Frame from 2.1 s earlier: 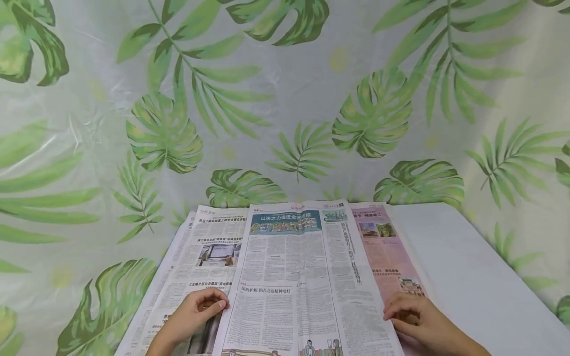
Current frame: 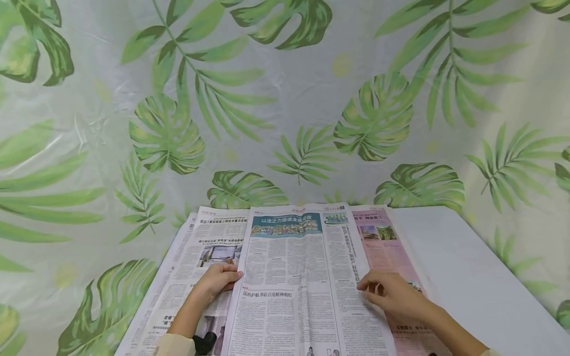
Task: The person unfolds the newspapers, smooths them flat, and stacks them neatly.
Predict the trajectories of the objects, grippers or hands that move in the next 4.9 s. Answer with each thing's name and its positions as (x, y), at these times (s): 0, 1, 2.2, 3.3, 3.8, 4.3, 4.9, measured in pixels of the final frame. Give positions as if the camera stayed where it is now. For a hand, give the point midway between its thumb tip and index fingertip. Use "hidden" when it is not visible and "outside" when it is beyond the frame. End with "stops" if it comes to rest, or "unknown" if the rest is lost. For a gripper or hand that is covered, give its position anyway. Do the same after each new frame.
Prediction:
newspaper with teal illustrated banner: (303, 283) (304, 283) (315, 280) (319, 281) (317, 279) (308, 284) (302, 282)
left hand: (247, 271) (247, 271) (261, 276) stops
right hand: (362, 290) (284, 265) (263, 269) (271, 268) (278, 270) (287, 264) (310, 257)

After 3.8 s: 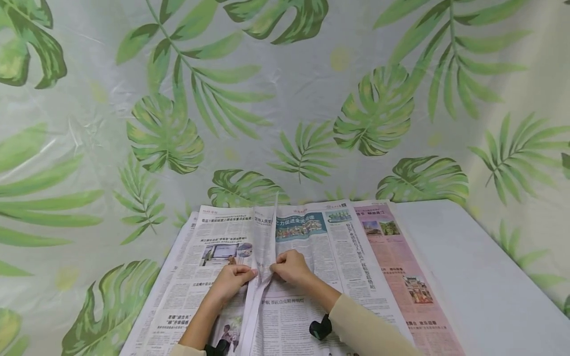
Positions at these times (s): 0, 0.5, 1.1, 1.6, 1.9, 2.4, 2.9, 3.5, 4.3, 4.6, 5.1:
newspaper with teal illustrated banner: (319, 277) (310, 282) (304, 280) (301, 276) (302, 274) (303, 276) (309, 276) (314, 275) (314, 276) (309, 277) (298, 277)
left hand: (262, 271) (260, 271) (260, 271) (254, 268) (250, 268) (243, 266) (233, 265) (215, 269) (198, 267) (187, 270) (174, 273)
right hand: (279, 268) (288, 262) (311, 255) (330, 248) (342, 248) (361, 246) (385, 245) (417, 246) (431, 253) (434, 255) (439, 259)

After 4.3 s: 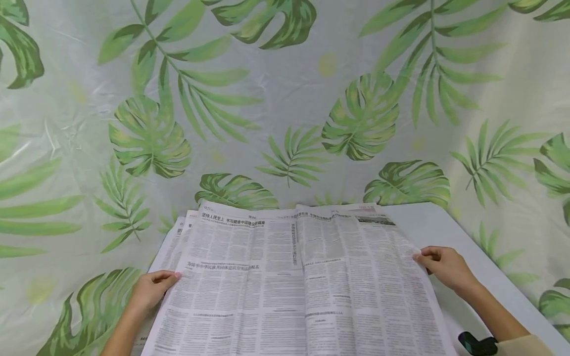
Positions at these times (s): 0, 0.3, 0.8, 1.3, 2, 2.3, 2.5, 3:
newspaper with teal illustrated banner: (303, 280) (298, 281) (288, 282) (283, 280) (281, 279) (281, 279) (280, 279) hidden
left hand: (185, 274) (173, 277) (160, 281) (156, 284) (154, 283) (154, 282) (151, 287) unknown

